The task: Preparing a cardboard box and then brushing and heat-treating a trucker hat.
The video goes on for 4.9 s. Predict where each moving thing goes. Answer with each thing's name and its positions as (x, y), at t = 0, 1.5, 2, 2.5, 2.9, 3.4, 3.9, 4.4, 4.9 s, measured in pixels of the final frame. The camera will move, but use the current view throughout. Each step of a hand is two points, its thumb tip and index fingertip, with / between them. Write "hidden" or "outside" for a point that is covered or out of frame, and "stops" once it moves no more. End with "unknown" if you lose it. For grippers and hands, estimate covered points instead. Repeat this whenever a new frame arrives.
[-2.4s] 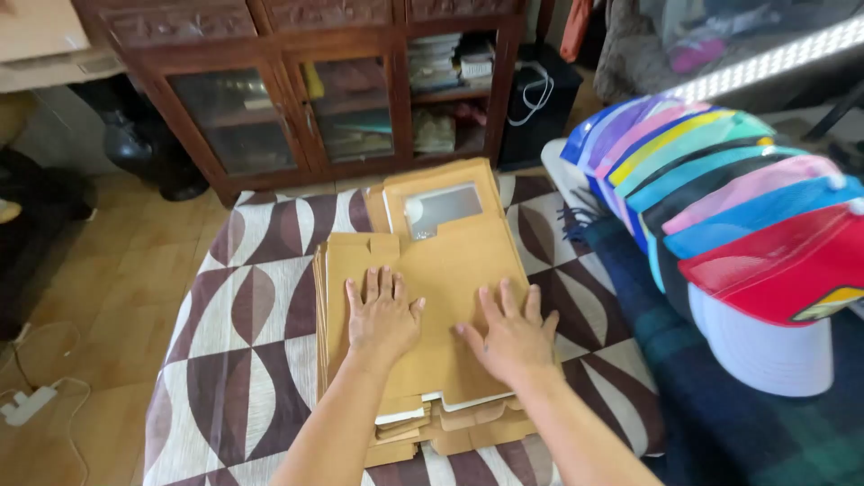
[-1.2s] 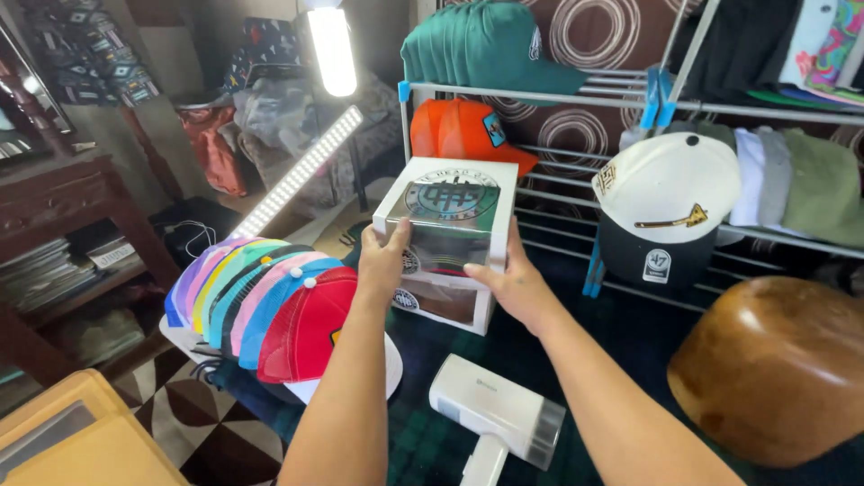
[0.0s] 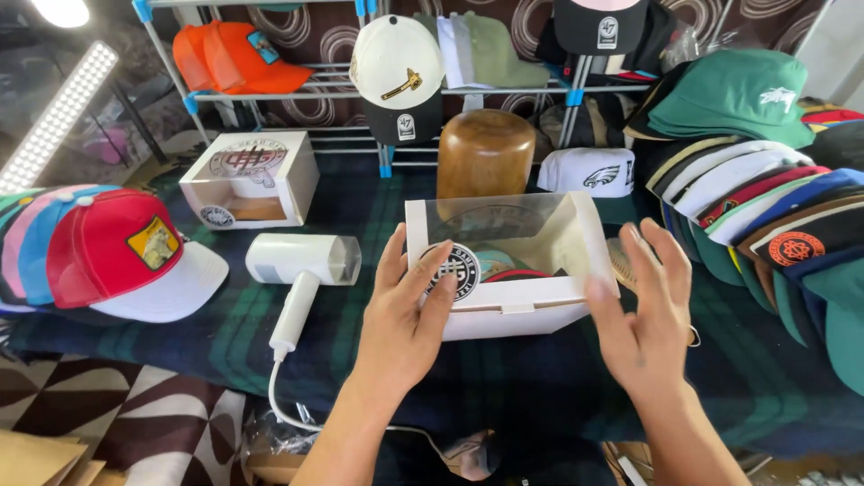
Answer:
green and black trucker hat: (502, 267) (511, 276) (492, 284) (492, 284) (492, 284) (472, 298) (497, 289) stops
left hand: (449, 283)/(451, 248) (486, 324)/(472, 257) (482, 297)/(457, 305) (431, 322)/(422, 269) (421, 304)/(430, 282) (453, 326)/(423, 281) (438, 322)/(453, 273) (437, 337)/(436, 294) (463, 268)/(450, 285)
right hand: (595, 284)/(627, 234) (528, 355)/(522, 354) (527, 367)/(515, 363) (524, 350)/(501, 343) (502, 356)/(503, 342) (513, 306)/(521, 284) (582, 218)/(605, 176) (554, 247)/(599, 185) (536, 336)/(537, 327)

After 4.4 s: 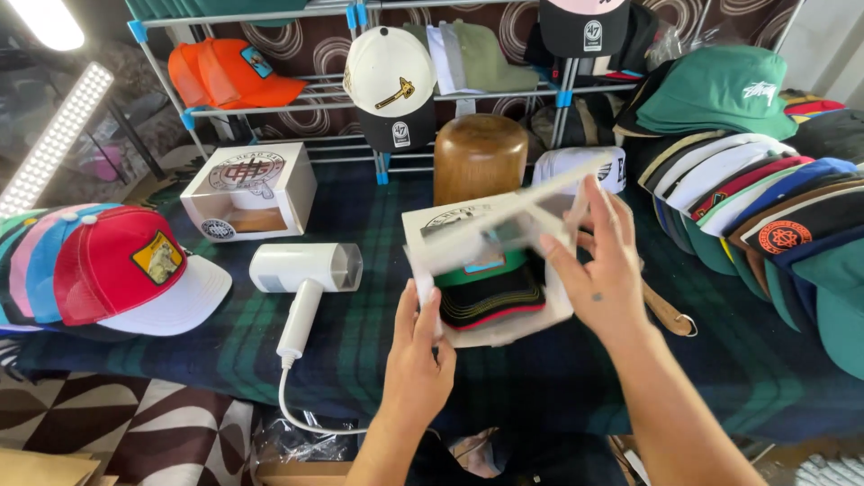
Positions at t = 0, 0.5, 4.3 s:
white cardboard cap box with clear window: (497, 263) (494, 271) (332, 165)
green and black trucker hat: (489, 286) (490, 287) (548, 184)
left hand: (440, 337)/(436, 294) (462, 268)/(450, 286) (306, 201)/(295, 170)
right hand: (549, 243)/(589, 180) (537, 331)/(538, 322) (594, 263)/(582, 256)

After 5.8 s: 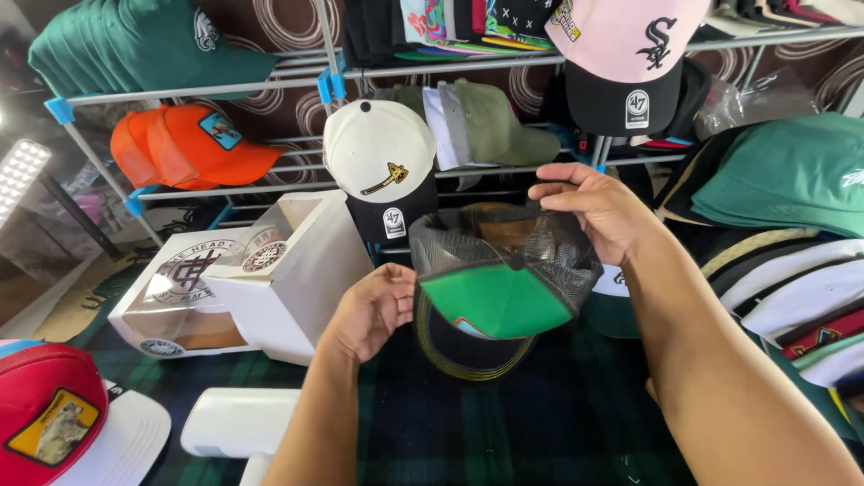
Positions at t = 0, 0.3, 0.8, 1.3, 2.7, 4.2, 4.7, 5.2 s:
green and black trucker hat: (499, 286) (506, 271) (493, 275) (509, 300) (536, 466) outside outside outside
left hand: (404, 281)/(411, 277) (448, 241)/(449, 215) (431, 230)/(434, 245) (432, 259)/(443, 264) outside/(435, 467) outside outside outside
right hand: (546, 207)/(540, 173) (556, 214)/(544, 185) (519, 207)/(516, 206) (532, 297)/(529, 295) (559, 312)/(525, 341) outside outside outside

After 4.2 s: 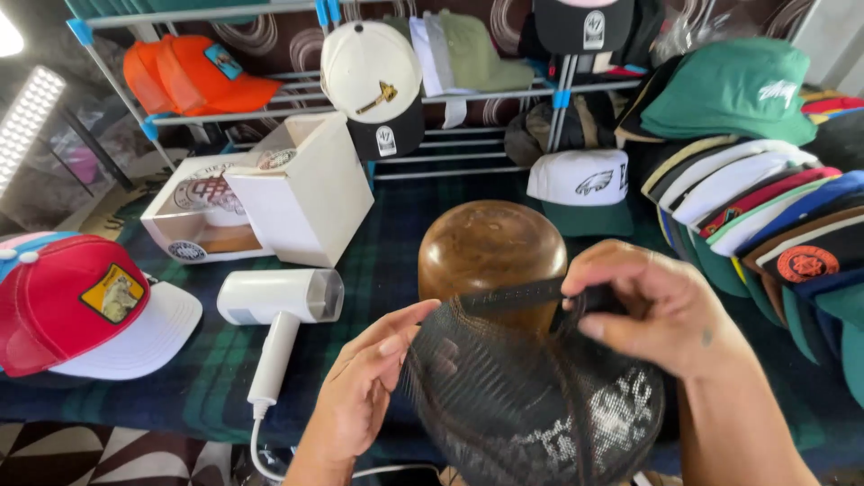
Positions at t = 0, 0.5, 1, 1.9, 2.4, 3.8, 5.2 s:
green and black trucker hat: (537, 392) outside outside outside outside outside outside
left hand: (399, 338)/(435, 304) (504, 431)/(516, 409) (502, 436)/(523, 425) (503, 457)/(523, 441) (505, 455)/(529, 449) (490, 431)/(505, 437) (516, 446)/(526, 436)
right hand: (583, 327)/(578, 286) (571, 432)/(526, 389) (566, 462)/(536, 432) (572, 458)/(538, 436) (567, 464)/(531, 446) (624, 446)/(571, 421) (575, 445)/(520, 405)

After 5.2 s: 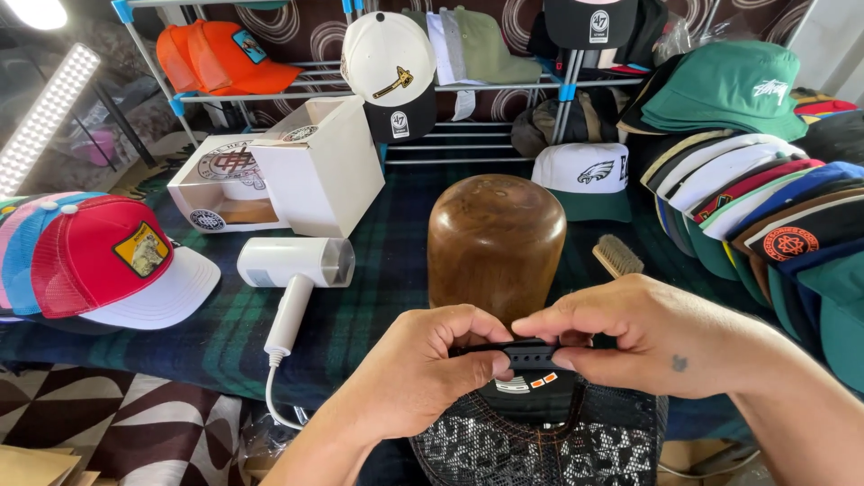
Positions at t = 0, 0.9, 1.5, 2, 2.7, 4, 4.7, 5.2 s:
green and black trucker hat: (540, 421) (542, 419) (544, 416) (546, 410) (544, 415) (539, 424) (539, 420) (543, 402)
left hand: (510, 360)/(518, 354) (509, 366)/(513, 363) (511, 366)/(524, 357) (502, 365)/(532, 347) (512, 357)/(528, 357) (510, 363)/(514, 364) (528, 351)/(527, 371) (502, 330)/(501, 351)
right hand: (562, 359)/(514, 327) (556, 360)/(522, 339) (555, 353)/(523, 340) (572, 336)/(546, 325) (543, 343)/(546, 343) (551, 356)/(517, 325) (563, 351)/(519, 294) (562, 338)/(524, 262)

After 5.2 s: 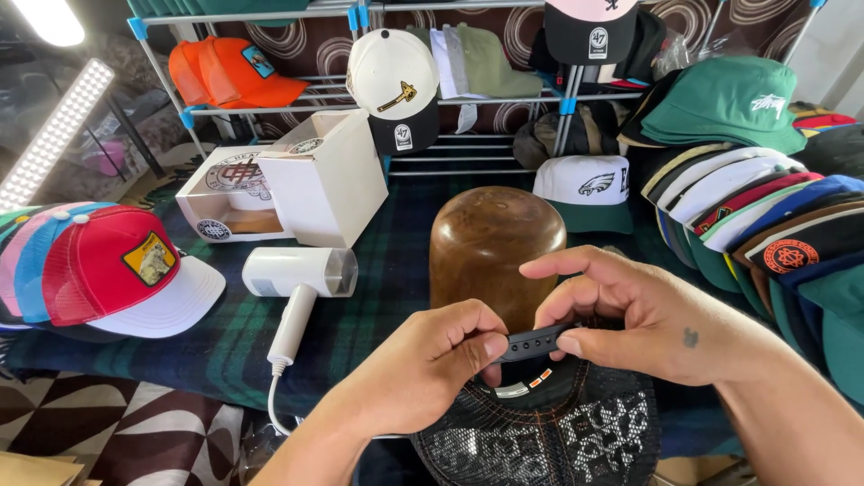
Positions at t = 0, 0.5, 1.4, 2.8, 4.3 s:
green and black trucker hat: (543, 412) (505, 286) (498, 276) (500, 285) (500, 284)
left hand: (503, 339)/(502, 361) (475, 176)/(478, 173) (481, 362)/(462, 336) (457, 337)/(439, 321) (452, 192)/(468, 190)
right hand: (562, 348)/(524, 273) (550, 204)/(545, 186) (497, 177)/(477, 181) (541, 196)/(521, 197) (576, 217)/(558, 200)

